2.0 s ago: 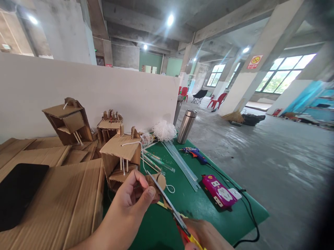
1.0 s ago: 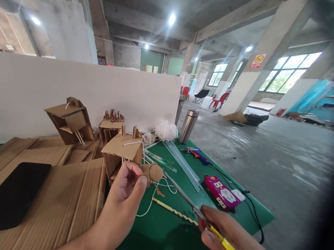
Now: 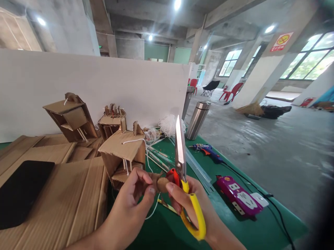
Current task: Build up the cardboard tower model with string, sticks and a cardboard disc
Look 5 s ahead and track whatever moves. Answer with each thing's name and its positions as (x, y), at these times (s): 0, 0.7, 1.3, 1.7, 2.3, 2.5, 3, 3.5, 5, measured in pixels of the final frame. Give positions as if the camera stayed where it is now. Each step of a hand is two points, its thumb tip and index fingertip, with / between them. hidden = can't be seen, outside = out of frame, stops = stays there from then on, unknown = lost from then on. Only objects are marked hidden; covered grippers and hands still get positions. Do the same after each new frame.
scissors with yellow and red handles: (182, 177) (190, 172) (178, 187) (165, 193) (163, 192) (163, 192) (163, 191) (160, 191) (172, 189)
small cardboard disc: (163, 185) (169, 181) (151, 184) (142, 179) (141, 179) (141, 178) (143, 177) (142, 181) (147, 180)
small cardboard strip: (154, 182) (152, 236) (151, 240) stops
left hand: (156, 186)/(151, 189) (162, 196)/(163, 188) (159, 183)/(149, 191) (151, 180)/(141, 191) (152, 181)/(139, 190) (149, 180)/(139, 191) (150, 177)/(143, 189) (152, 179)/(147, 184) (152, 179)/(143, 184)
right hand: (164, 183)/(171, 196) (171, 179)/(174, 190) (174, 198)/(159, 194) (164, 209)/(152, 192) (165, 214)/(162, 207) (164, 214)/(165, 210) (164, 213)/(166, 211) (170, 218)/(162, 213) (172, 207)/(172, 212)

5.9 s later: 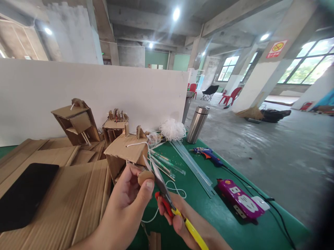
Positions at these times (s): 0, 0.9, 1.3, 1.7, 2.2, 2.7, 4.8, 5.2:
small cardboard disc: (146, 178) (143, 180) (142, 179) (140, 181) (141, 182) (142, 181) (150, 203) (149, 206)
left hand: (154, 176)/(147, 186) (152, 177)/(144, 184) (153, 175)/(146, 183) (145, 177)/(140, 183) (148, 178)/(140, 185) (151, 178)/(142, 186) (164, 205)/(150, 208) (166, 215)/(150, 213)
right hand: (175, 219)/(162, 215) (172, 222)/(171, 219) (171, 221)/(173, 221) (172, 228)/(174, 222) (173, 224)/(165, 221) (174, 224)/(170, 223) unknown

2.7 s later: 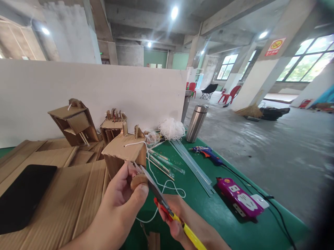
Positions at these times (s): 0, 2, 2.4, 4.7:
scissors with yellow and red handles: (161, 199) hidden hidden (199, 234)
small cardboard disc: (139, 182) (146, 204) (145, 207) (148, 207)
left hand: (148, 178)/(139, 187) (160, 207)/(147, 209) (162, 216)/(147, 214) (158, 221)/(144, 214)

